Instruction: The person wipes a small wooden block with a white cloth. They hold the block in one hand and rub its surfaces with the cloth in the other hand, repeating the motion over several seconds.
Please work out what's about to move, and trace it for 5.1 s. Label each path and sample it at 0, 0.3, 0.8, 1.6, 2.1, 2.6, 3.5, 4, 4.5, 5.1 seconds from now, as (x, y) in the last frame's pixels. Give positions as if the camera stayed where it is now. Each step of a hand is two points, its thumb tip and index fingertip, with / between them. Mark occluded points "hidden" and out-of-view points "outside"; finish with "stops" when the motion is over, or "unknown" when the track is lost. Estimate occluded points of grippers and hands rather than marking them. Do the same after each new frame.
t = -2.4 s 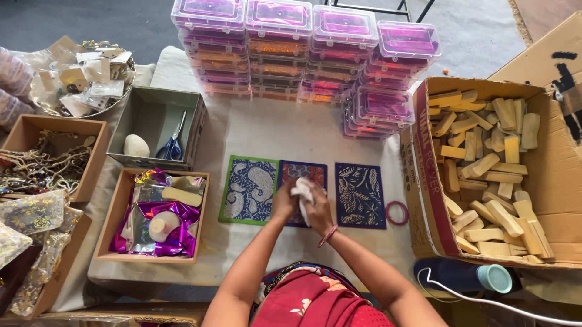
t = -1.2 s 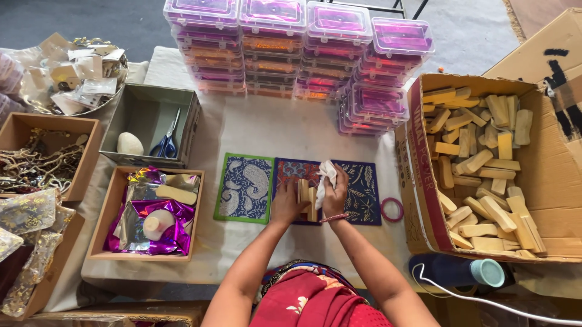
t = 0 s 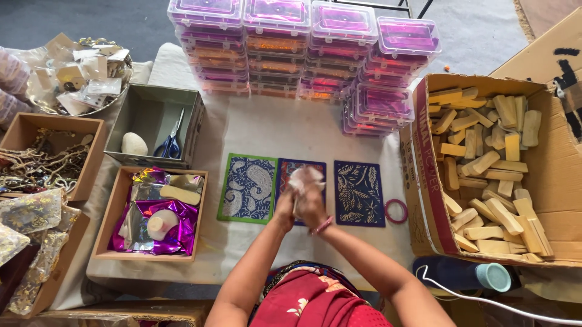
white cloth: (306, 179) (318, 174) (320, 185) (326, 176) (307, 183) (305, 189) (295, 185) (297, 178) (316, 168) (306, 177)
left hand: (291, 184)/(302, 182) (305, 188)/(304, 177) (301, 196)/(297, 187) (294, 206)/(300, 191) (299, 210)/(296, 197) (294, 207)/(290, 191) (290, 204)/(285, 181) (298, 209)/(283, 180) stops
right hand: (302, 188)/(304, 168) (319, 176)/(325, 160) (306, 201)/(308, 196) (313, 207)/(307, 193) (308, 195)/(309, 188) (298, 205)/(298, 189) (296, 209)/(289, 201) (300, 197)/(294, 186) (316, 185)/(312, 177) (307, 194)/(301, 187)

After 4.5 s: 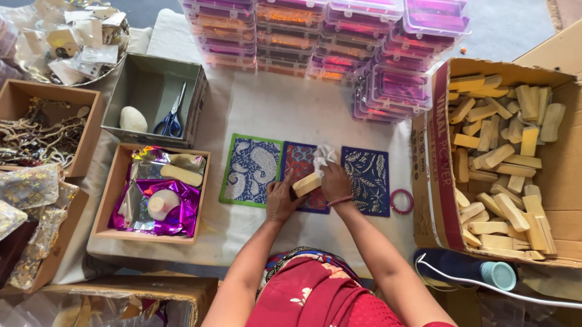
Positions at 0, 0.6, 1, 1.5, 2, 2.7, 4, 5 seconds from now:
white cloth: (323, 158) (312, 167) (315, 178) (322, 167) (334, 155) (317, 169) (303, 186) (324, 175)
left hand: (306, 198)/(290, 168) (306, 198)/(291, 168) (302, 197)/(296, 165) (313, 177)/(319, 178) (304, 174)/(314, 174) (298, 179)/(306, 181) (299, 177)/(308, 174) (301, 176)/(306, 170)
right hand: (322, 176)/(318, 167) (312, 185)/(306, 177) (318, 195)/(313, 185) (323, 178)/(320, 169) (329, 165)/(329, 154) (318, 178)/(320, 169) (304, 194)/(303, 188) (320, 171)/(322, 162)

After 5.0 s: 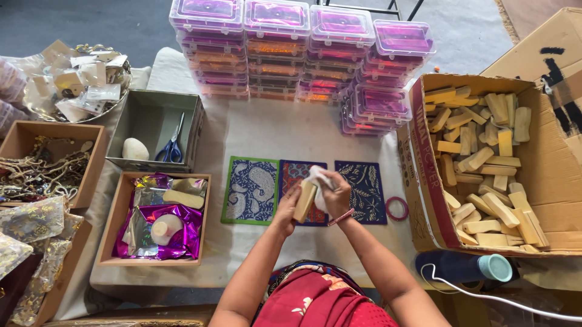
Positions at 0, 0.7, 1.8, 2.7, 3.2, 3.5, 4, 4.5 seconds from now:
white cloth: (320, 183) (310, 190) (317, 173) (306, 188) (295, 189) (302, 201) (296, 187) (293, 230)
small bunch of wooden blocks: (305, 201) (304, 211) (305, 195) (304, 207) (289, 182) (292, 195) (288, 189) (285, 183)
left hand: (299, 187)/(303, 181) (310, 195)/(314, 192) (299, 186)/(305, 176) (301, 187)/(306, 177) (281, 177)/(292, 171) (287, 184)/(295, 173) (288, 185)/(302, 179) (276, 178)/(288, 176)
right hand: (315, 180)/(317, 171) (311, 176)/(307, 173) (317, 177)/(314, 170) (307, 185)/(306, 172) (293, 205)/(286, 200) (305, 186)/(302, 180) (289, 201)/(285, 188) (292, 211)/(286, 208)

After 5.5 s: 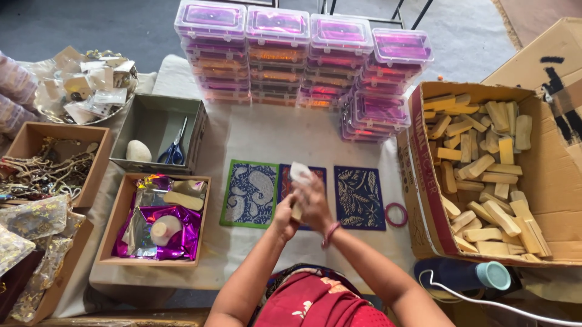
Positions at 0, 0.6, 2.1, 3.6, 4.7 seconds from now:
white cloth: (300, 176) (307, 181) (293, 205) (323, 181) (313, 208)
small bunch of wooden blocks: (297, 209) (304, 206) (291, 200) (310, 215) (299, 226)
left hand: (294, 193)/(304, 190) (300, 191)/(308, 186) (286, 183)/(299, 179) (309, 204)/(315, 195) (298, 214)/(306, 208)
right hand: (297, 190)/(298, 180) (307, 176)/(305, 173) (290, 203)/(286, 192) (326, 177)/(323, 172) (317, 197)/(314, 192)

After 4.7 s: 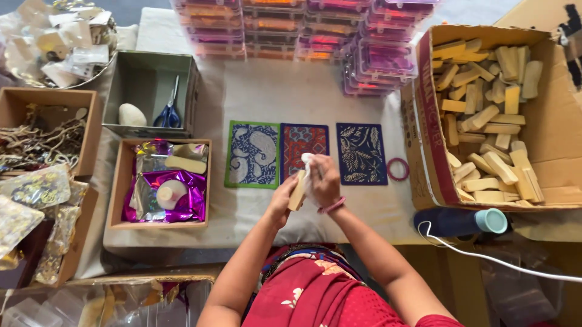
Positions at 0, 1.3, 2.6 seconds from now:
white cloth: (309, 172) (322, 159) (307, 158)
small bunch of wooden blocks: (297, 191) (300, 169) (278, 168)
left hand: (295, 179)/(303, 173) (307, 172)/(304, 162) (159, 207)/(138, 202)
right hand: (312, 161)/(309, 157) (326, 141)/(326, 142) (191, 205)/(176, 207)

